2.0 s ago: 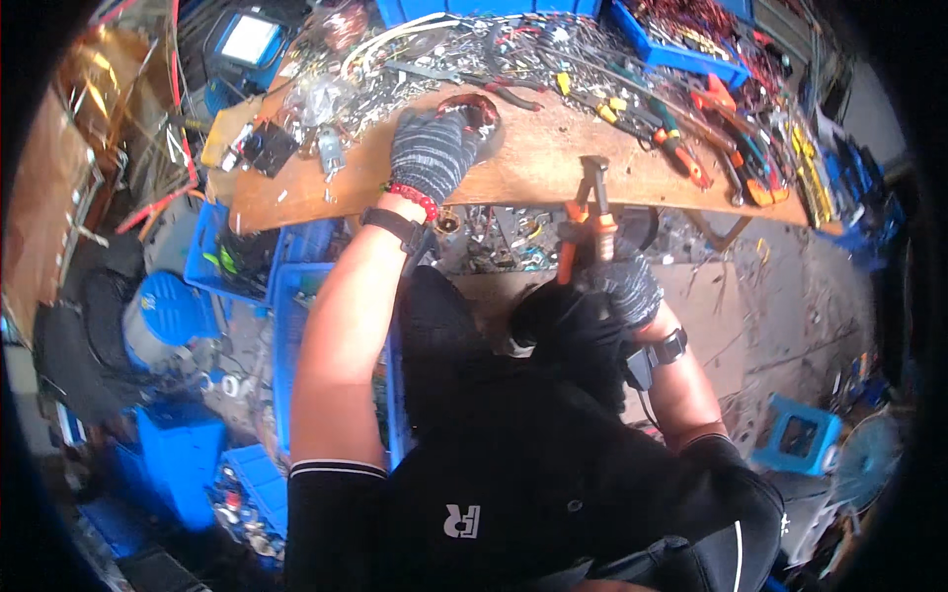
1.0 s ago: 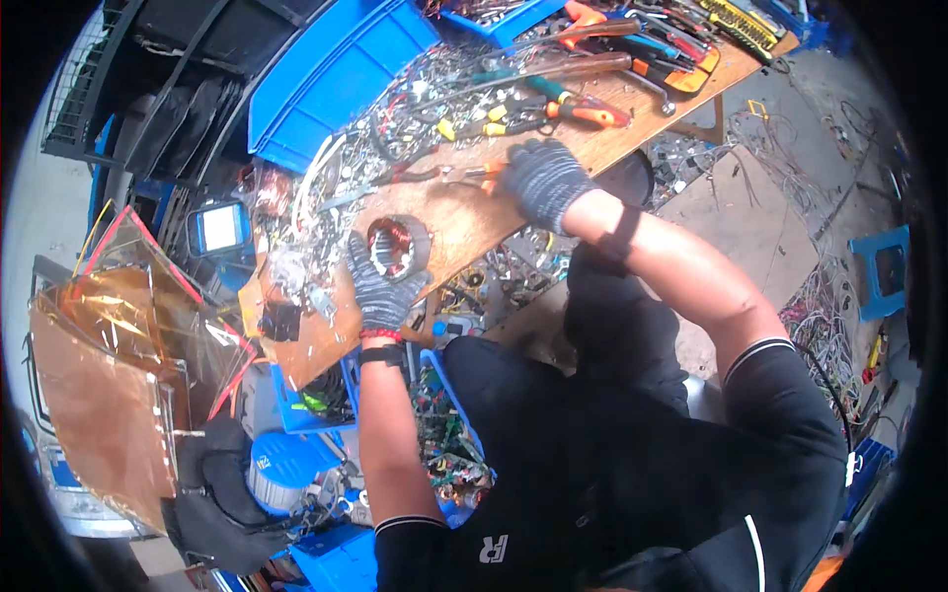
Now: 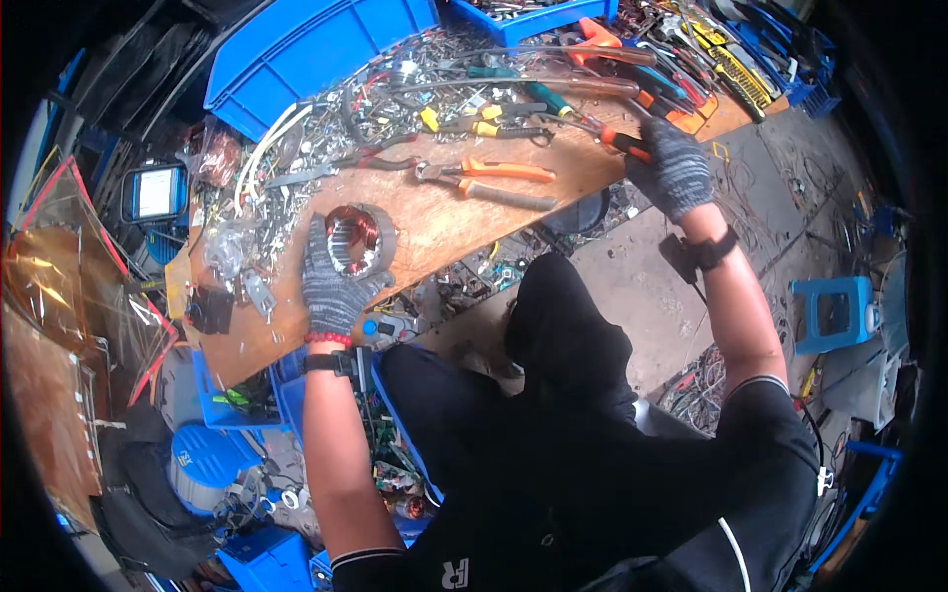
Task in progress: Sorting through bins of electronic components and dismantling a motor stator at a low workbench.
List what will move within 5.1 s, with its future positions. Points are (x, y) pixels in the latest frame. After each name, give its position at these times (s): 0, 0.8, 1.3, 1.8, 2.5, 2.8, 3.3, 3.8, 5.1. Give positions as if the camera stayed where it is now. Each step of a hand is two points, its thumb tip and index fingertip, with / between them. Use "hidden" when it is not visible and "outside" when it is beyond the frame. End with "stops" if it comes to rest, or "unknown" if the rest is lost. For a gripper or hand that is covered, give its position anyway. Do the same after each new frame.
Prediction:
ring-shaped motor stator with copper windings: (358, 241) (368, 206) (370, 209) stops
screwdriver with orange and black handle: (609, 136) (454, 252) (448, 255) (448, 271) (441, 279) (433, 286) (475, 289) (462, 288) (458, 297)
left hand: (383, 272)/(322, 221) (402, 225)/(345, 197) (408, 230)/(341, 199) (405, 222)/(345, 200) (406, 224)/(351, 195) (409, 231)/(337, 196) (408, 232)/(343, 195) stops
right hand: (634, 157)/(643, 136) (505, 273)/(477, 235) (492, 271)/(473, 238) (482, 287)/(479, 255) (450, 291)/(452, 285) (446, 293)/(446, 296) (490, 313)/(489, 283) (477, 311)/(478, 280) (473, 321)/(467, 277)

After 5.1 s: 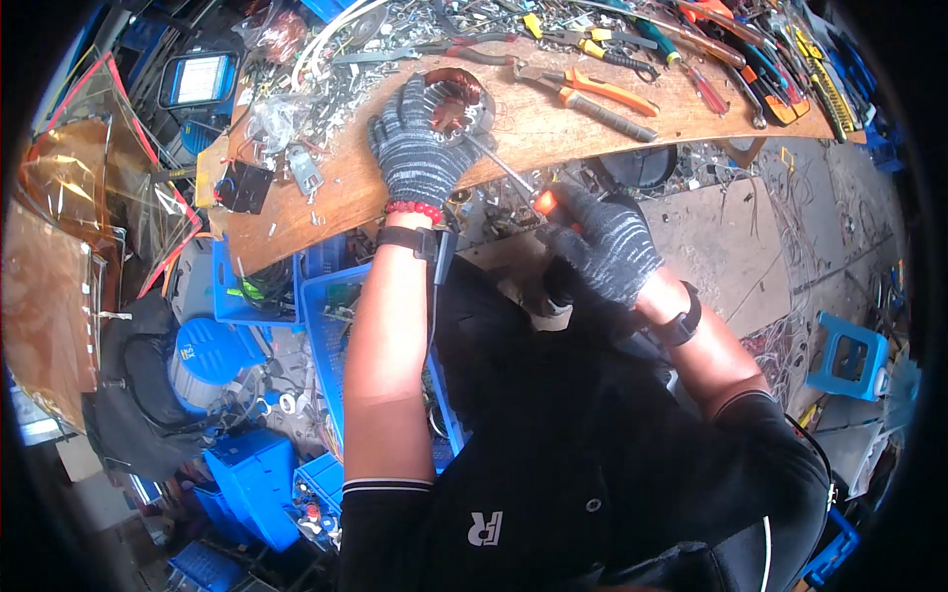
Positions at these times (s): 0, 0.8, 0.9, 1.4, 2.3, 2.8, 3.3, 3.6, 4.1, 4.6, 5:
orange-handled end-cutting pliers: (579, 92) (579, 92) (579, 92) (579, 92) (579, 92) (579, 92) (578, 88) (644, 68) (598, 210) (577, 209) (564, 131)
screwdriver with orange and black handle: (545, 203) (518, 185) (510, 181) (509, 184) (662, 146) (655, 56) stops
left hand: (488, 131)/(427, 83) (486, 140)/(422, 78) (486, 139)/(423, 79) (488, 143)/(425, 78) (457, 133)/(448, 114) (437, 127)/(432, 113) (426, 133)/(441, 120) (427, 125)/(420, 103) (573, 254)/(564, 224) (566, 230)/(567, 202) (462, 145)/(435, 121)
right hand: (549, 234)/(550, 188) (513, 206)/(519, 191) (504, 200)/(506, 192) (504, 198)/(495, 211) (643, 173)/(651, 145) (650, 62)/(648, 34) (580, 115)/(592, 92) (622, 106)/(624, 93) (588, 247)/(578, 244) (589, 262)/(568, 208) (596, 135)/(555, 98)

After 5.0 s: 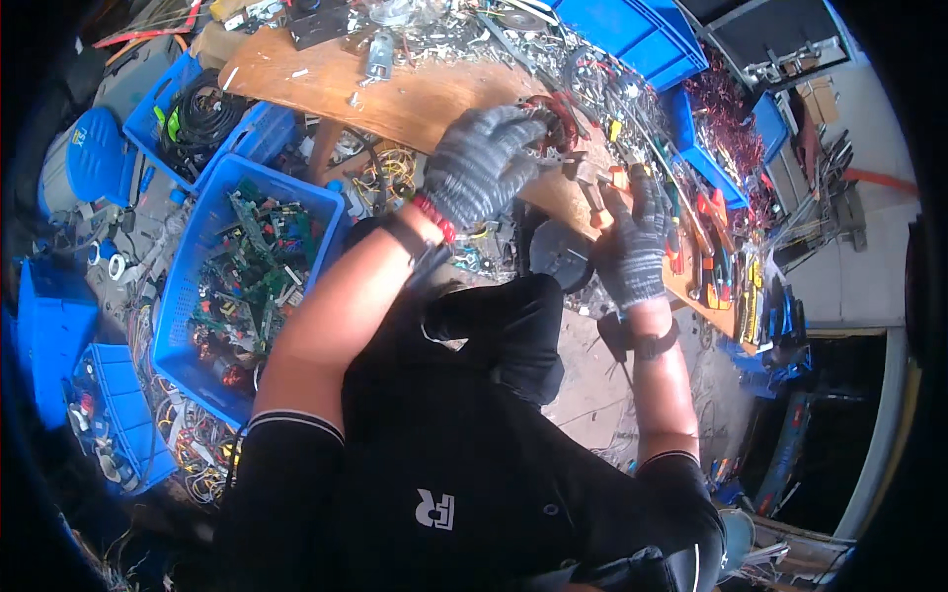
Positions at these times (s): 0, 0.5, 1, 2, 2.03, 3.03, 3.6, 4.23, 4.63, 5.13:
orange-handled end-cutting pliers: (606, 210) (601, 184) (595, 186) (577, 196) (577, 195) (582, 196) (588, 184) (589, 188) (588, 190) (610, 190)
left hand: (533, 160)/(535, 128) (536, 145)/(529, 139) (536, 143)/(527, 139) (537, 141)/(534, 139) (538, 140)/(535, 139) (548, 170)/(540, 145) (543, 173)/(539, 140) (544, 175)/(544, 139) (546, 170)/(544, 136) (529, 153)/(531, 136)
right hand: (602, 228)/(605, 186) (600, 209)/(601, 169) (585, 204)/(598, 164) (554, 219)/(582, 179) (554, 219)/(581, 179) (566, 218)/(584, 175) (582, 203)/(589, 171) (586, 212)/(606, 167) (585, 206)/(596, 177) (591, 208)/(603, 186)

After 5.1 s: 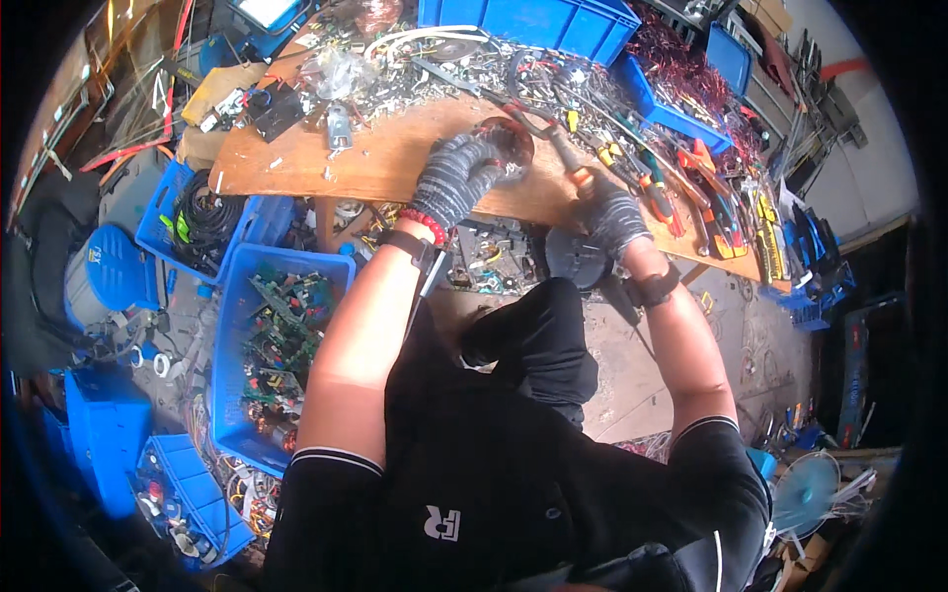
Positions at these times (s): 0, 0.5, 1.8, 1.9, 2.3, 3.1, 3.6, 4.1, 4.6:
ring-shaped motor stator with copper windings: (501, 149) (496, 152) (499, 146) (499, 145) (486, 149) (483, 158) (507, 166) stops
left hand: (496, 171)/(494, 155) (482, 167)/(480, 152) (478, 167)/(474, 152) (478, 166)/(473, 153) (454, 139)/(454, 142) (450, 133)/(451, 144) (472, 162)/(467, 150) (476, 141)/(473, 162) (473, 137)/(470, 153)
right hand: (572, 202)/(578, 177) (573, 169)/(586, 151) (492, 176)/(493, 168) (492, 175)/(493, 164) (524, 190)/(528, 175) (501, 175)/(489, 177) (518, 179)/(504, 185) (521, 185)/(512, 198) (525, 187)/(516, 201)

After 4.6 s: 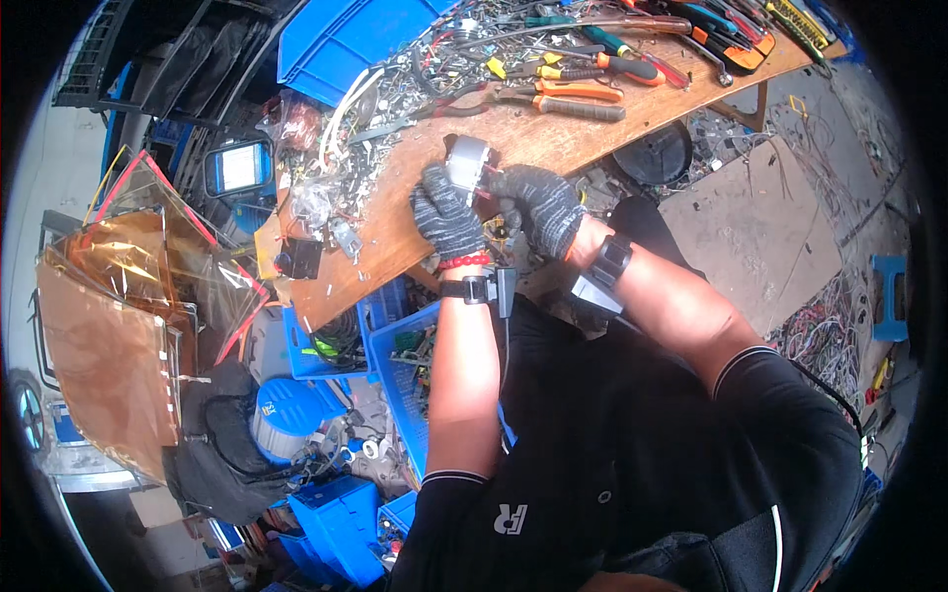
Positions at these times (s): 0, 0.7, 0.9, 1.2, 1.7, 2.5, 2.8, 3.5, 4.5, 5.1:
ring-shaped motor stator with copper windings: (468, 164) (406, 171) (418, 170) (430, 182) (427, 185) (427, 185) (437, 177) (403, 184) (402, 182) (434, 186)
U-shaped bundle of copper wire: (490, 181) (564, 170) (551, 165) (551, 178) (515, 247) (521, 143) (507, 128) (497, 122) hidden (451, 144)
left hand: (426, 169)/(446, 173) (381, 164)/(387, 165) (438, 165)/(416, 171) (462, 186)/(435, 179) (531, 262)/(530, 240) (498, 220)/(423, 184) (475, 189)/(405, 143) (403, 181)/(378, 155) (396, 174)/(381, 154) (473, 199)/(399, 167)
right hand: (492, 176)/(496, 192) (587, 178)/(578, 183) (577, 168)/(577, 190) (574, 193)/(567, 200) (551, 256)/(552, 269) (539, 152)/(530, 148) (509, 112)/(518, 106) (484, 107)/(492, 98) (437, 149)/(437, 145) (558, 118)/(569, 93)

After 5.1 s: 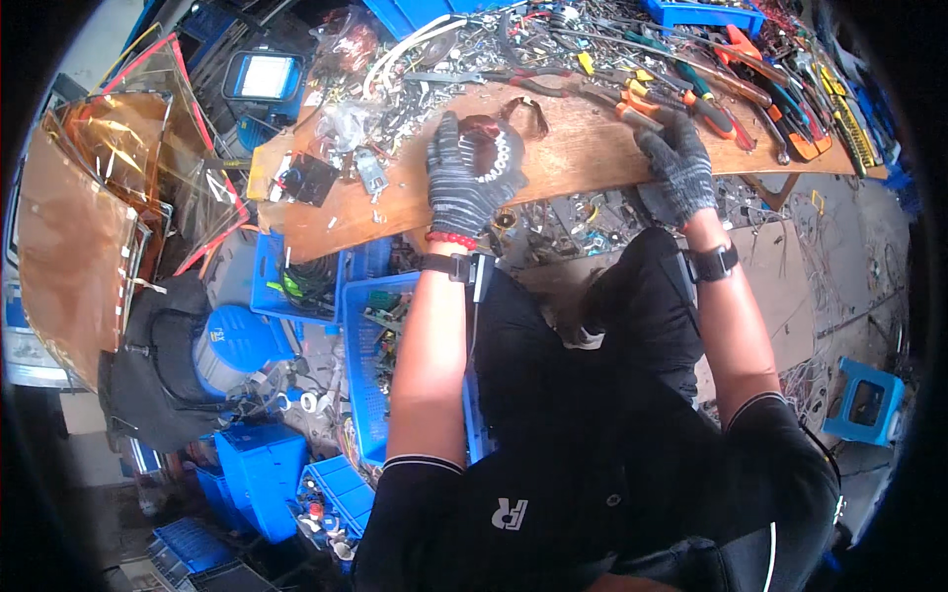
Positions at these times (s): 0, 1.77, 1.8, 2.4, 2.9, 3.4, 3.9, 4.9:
ring-shaped motor stator with copper windings: (487, 149) (503, 162) (503, 162) (497, 160) (494, 160) (495, 158) (495, 153) (483, 152)
U-shaped bundle of copper wire: (524, 108) (524, 108) (524, 108) (524, 108) (524, 108) (534, 113) (545, 153) (564, 249)
left hand: (521, 176)/(455, 118) (493, 181)/(461, 152) (493, 181)/(462, 153) (490, 176)/(458, 152) (496, 176)/(439, 141) (528, 187)/(460, 123) (529, 181)/(459, 128) (580, 267)/(566, 241)
right hand: (635, 131)/(648, 113) (519, 198)/(533, 196) (519, 197)/(533, 197) (518, 198)/(531, 193) (568, 190)/(578, 177) (549, 109)/(528, 75) (586, 48)/(594, 46) (596, 259)/(593, 233)

